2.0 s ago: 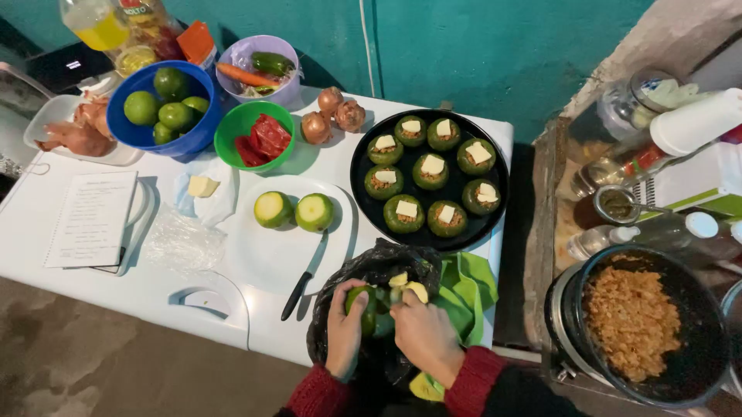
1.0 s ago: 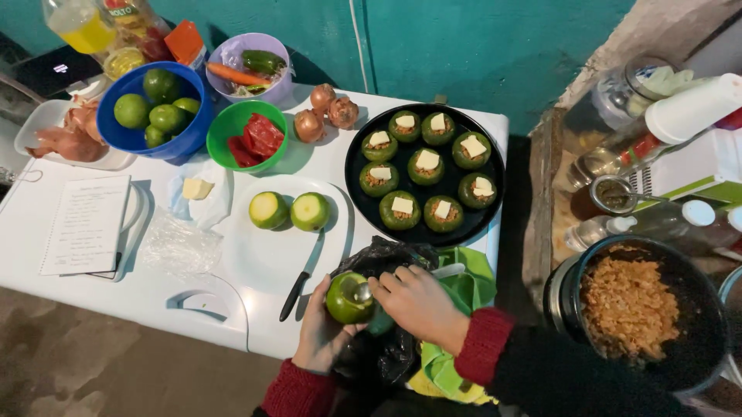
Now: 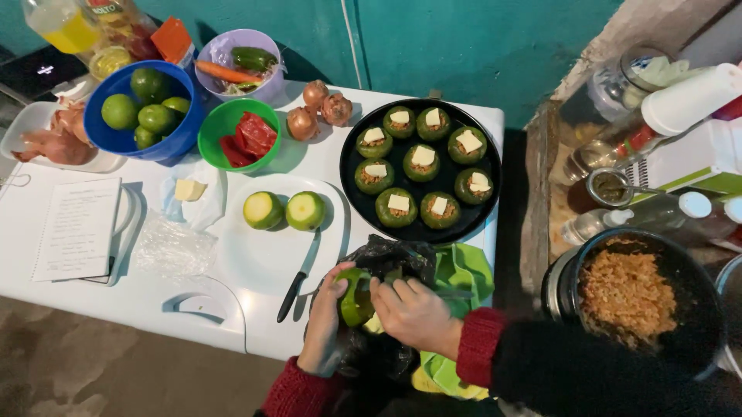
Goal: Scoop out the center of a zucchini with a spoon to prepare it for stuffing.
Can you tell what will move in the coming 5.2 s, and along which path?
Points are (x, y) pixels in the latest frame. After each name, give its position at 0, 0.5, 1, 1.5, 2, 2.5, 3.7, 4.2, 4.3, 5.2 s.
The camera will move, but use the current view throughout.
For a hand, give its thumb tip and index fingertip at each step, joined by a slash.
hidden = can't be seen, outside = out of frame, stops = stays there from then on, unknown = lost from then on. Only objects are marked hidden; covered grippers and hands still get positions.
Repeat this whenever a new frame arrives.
round green zucchini: (356, 297) (359, 301) (357, 302) (326, 309) (325, 306) (342, 312) (344, 311) (344, 312) (344, 314) (326, 306)
metal spoon: (417, 293) (426, 304) (382, 314) (449, 292) (430, 278) (392, 278) (408, 292) (410, 313) (370, 322) (421, 289)
left hand: (343, 281)/(352, 264) (355, 296)/(362, 273) (356, 304)/(361, 277) (297, 293)/(329, 279) (296, 295)/(329, 282) (319, 294)/(351, 290) (327, 305)/(345, 280) (328, 305)/(347, 284) (326, 309)/(347, 285) (316, 301)/(319, 281)
right hand: (386, 305)/(377, 279) (393, 326)/(390, 312) (376, 311)/(380, 327) (406, 291)/(414, 293) (387, 285)/(400, 286) (372, 303)/(356, 284) (374, 313)/(376, 308) (369, 326)/(372, 326) (367, 324)/(372, 330) (411, 300)/(395, 282)

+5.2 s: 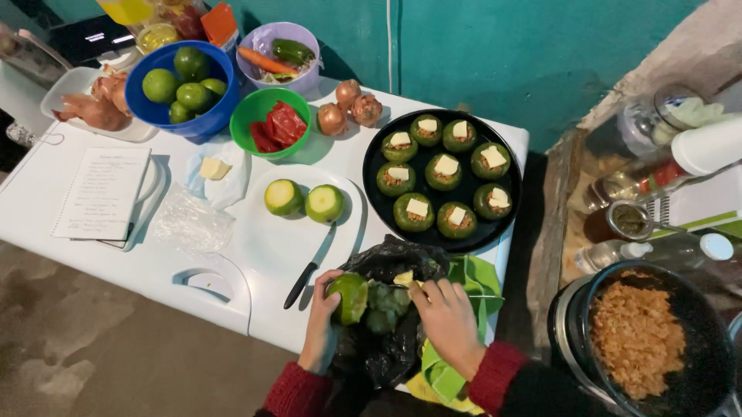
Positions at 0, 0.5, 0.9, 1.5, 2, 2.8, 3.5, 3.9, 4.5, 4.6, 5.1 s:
round green zucchini: (347, 298) (369, 296) (352, 291) (333, 285) (285, 235) (271, 235) stops
round green zucchini: (325, 204) (325, 204) (325, 204) (325, 204) (325, 204) (335, 201) (391, 310) (380, 304) (380, 308) (380, 309) (381, 317)
metal spoon: (441, 294) (391, 315) (399, 311) (452, 293) (410, 279) (434, 316) (427, 299) (423, 288) (434, 291) (435, 290) (442, 298)
left hand: (337, 292)/(340, 273) (361, 291)/(364, 271) (340, 287)/(347, 267) (315, 275)/(323, 265) (269, 227)/(263, 225) (346, 228)/(329, 180) (393, 314)/(391, 290) (352, 293)/(376, 285) (355, 286)/(381, 284) (357, 285)/(383, 287) (366, 288)/(386, 295)
right hand: (429, 304)/(415, 283) (388, 316)/(388, 316) (399, 314)/(391, 323) (431, 301)/(417, 277) (414, 293)/(402, 273) (420, 310)/(420, 310) (425, 287)/(418, 288) (418, 284)/(416, 284) (426, 309)/(399, 281) (425, 309)/(399, 280) (423, 320)/(403, 287)

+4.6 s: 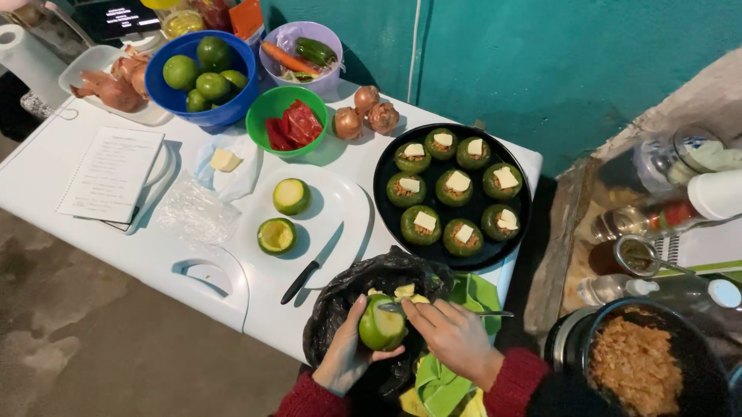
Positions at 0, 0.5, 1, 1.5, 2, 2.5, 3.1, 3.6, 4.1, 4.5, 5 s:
round green zucchini: (381, 323) (382, 331) (382, 325) (386, 325) (384, 315) (380, 325) (382, 326) (359, 320) (376, 330) (376, 325) (387, 314)
metal spoon: (441, 310) (446, 320) (451, 329) (452, 318) (414, 313) (411, 324) (403, 336) (407, 324) (436, 328) (398, 331) (448, 323)
left hand: (361, 297)/(386, 301) (370, 301)/(388, 309) (384, 318)/(384, 297) (359, 302)/(384, 277) (385, 305)/(393, 286) (371, 336)/(371, 269) (381, 306)/(392, 292) (343, 298)/(352, 288) (370, 303)/(380, 304) (381, 316)/(381, 298) (378, 290)/(397, 292)
right hand: (428, 329)/(405, 297) (425, 340)/(408, 304) (416, 329)/(415, 325) (423, 335)/(416, 322) (411, 318)/(418, 329) (409, 329)/(415, 340) (399, 338)/(402, 352) (404, 331)/(409, 332) (396, 333)/(402, 332) (395, 344)/(399, 352) (419, 336)/(409, 313)

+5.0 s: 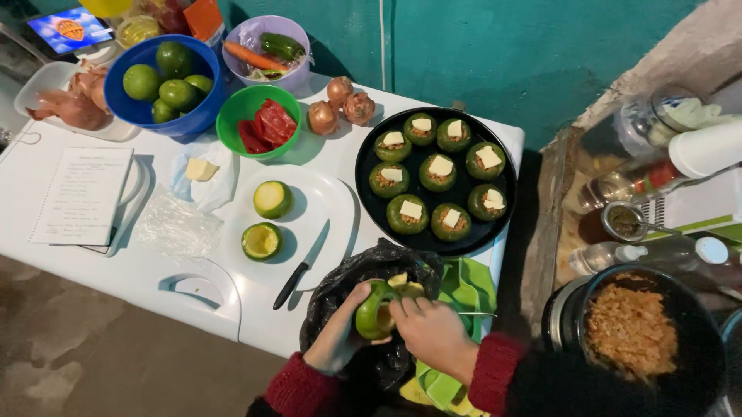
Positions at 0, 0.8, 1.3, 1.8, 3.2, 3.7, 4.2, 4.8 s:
metal spoon: (438, 312) (440, 322) (441, 328) (420, 359) hidden (427, 312) (429, 305) (392, 337)
left hand: (364, 287)/(384, 286) (377, 329)/(364, 276) (368, 291)/(375, 287) (368, 317)/(366, 286) (346, 291)/(357, 281) (356, 294)/(362, 282) (359, 295)/(364, 283) (363, 319)/(369, 297)
right hand: (410, 328)/(398, 306) (404, 328)/(407, 337) (405, 334)/(404, 324) (390, 330)/(394, 341) (400, 329)/(396, 319) (389, 321)/(397, 326) (393, 323)/(394, 315) (387, 340)/(398, 352)

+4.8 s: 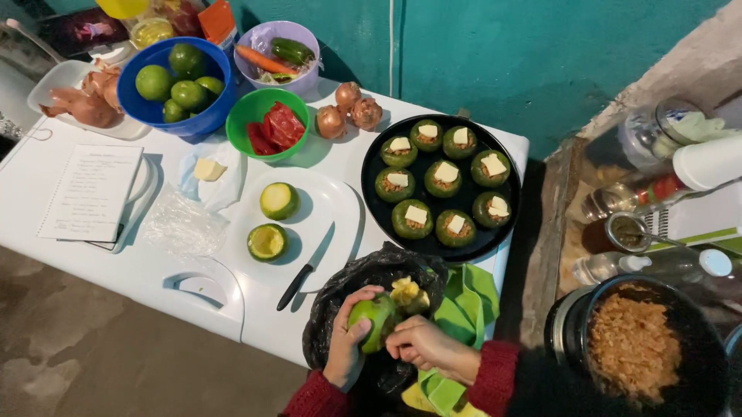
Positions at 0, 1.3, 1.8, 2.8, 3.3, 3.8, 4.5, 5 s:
round green zucchini: (372, 322) (365, 312) (365, 309) (369, 309) (354, 310) (349, 309) (357, 301) (371, 308)
metal spoon: (397, 338) (425, 303) (432, 307) (396, 325) (457, 303) (460, 291) (444, 296) (440, 302)
left hand: (368, 319)/(374, 297) (345, 288)/(369, 289) (344, 281)/(363, 276) (361, 304)/(373, 277) (337, 297)/(349, 277) (325, 294)/(341, 275) (325, 295)/(352, 283) (350, 290)/(360, 270)
right hand: (391, 341)/(402, 354) (395, 322)/(389, 304) (396, 316)/(400, 311) (394, 324)/(404, 340) (413, 299)/(424, 306) (395, 298)/(435, 299) (408, 290)/(418, 290) (403, 315)/(394, 295)

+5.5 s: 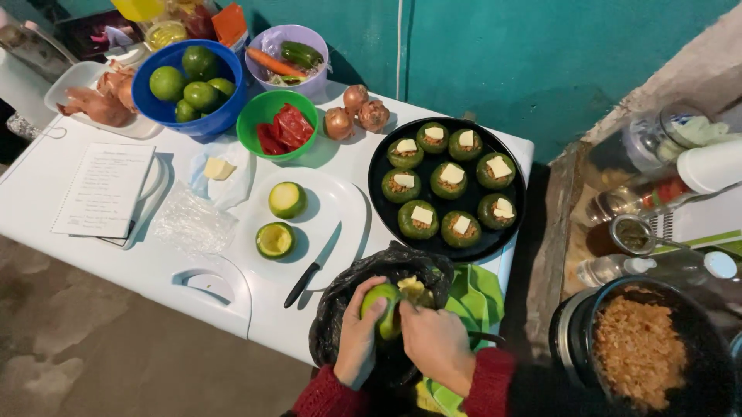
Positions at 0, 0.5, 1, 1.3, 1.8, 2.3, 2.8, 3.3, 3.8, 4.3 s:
metal spoon: (448, 328) (458, 328) (414, 326) (453, 331) (450, 306) (456, 325) (439, 351) (423, 375) (402, 330) (442, 316)
left hand: (383, 296)/(384, 280) (395, 308)/(394, 285) (392, 327)/(394, 296) (386, 314)/(388, 283) (371, 281)/(390, 275) (393, 298)/(390, 284) (395, 319)/(388, 294) (392, 328)/(385, 301) (377, 299)/(374, 286) (380, 290)/(388, 291)
right hand: (405, 321)/(409, 320) (418, 323)/(417, 314) (407, 333)/(412, 347) (410, 321)/(416, 331) (413, 322)/(412, 314) (416, 325)/(418, 315) (402, 339)/(403, 348) (402, 332)/(406, 342) (403, 326)/(406, 344) (406, 330)/(407, 315)

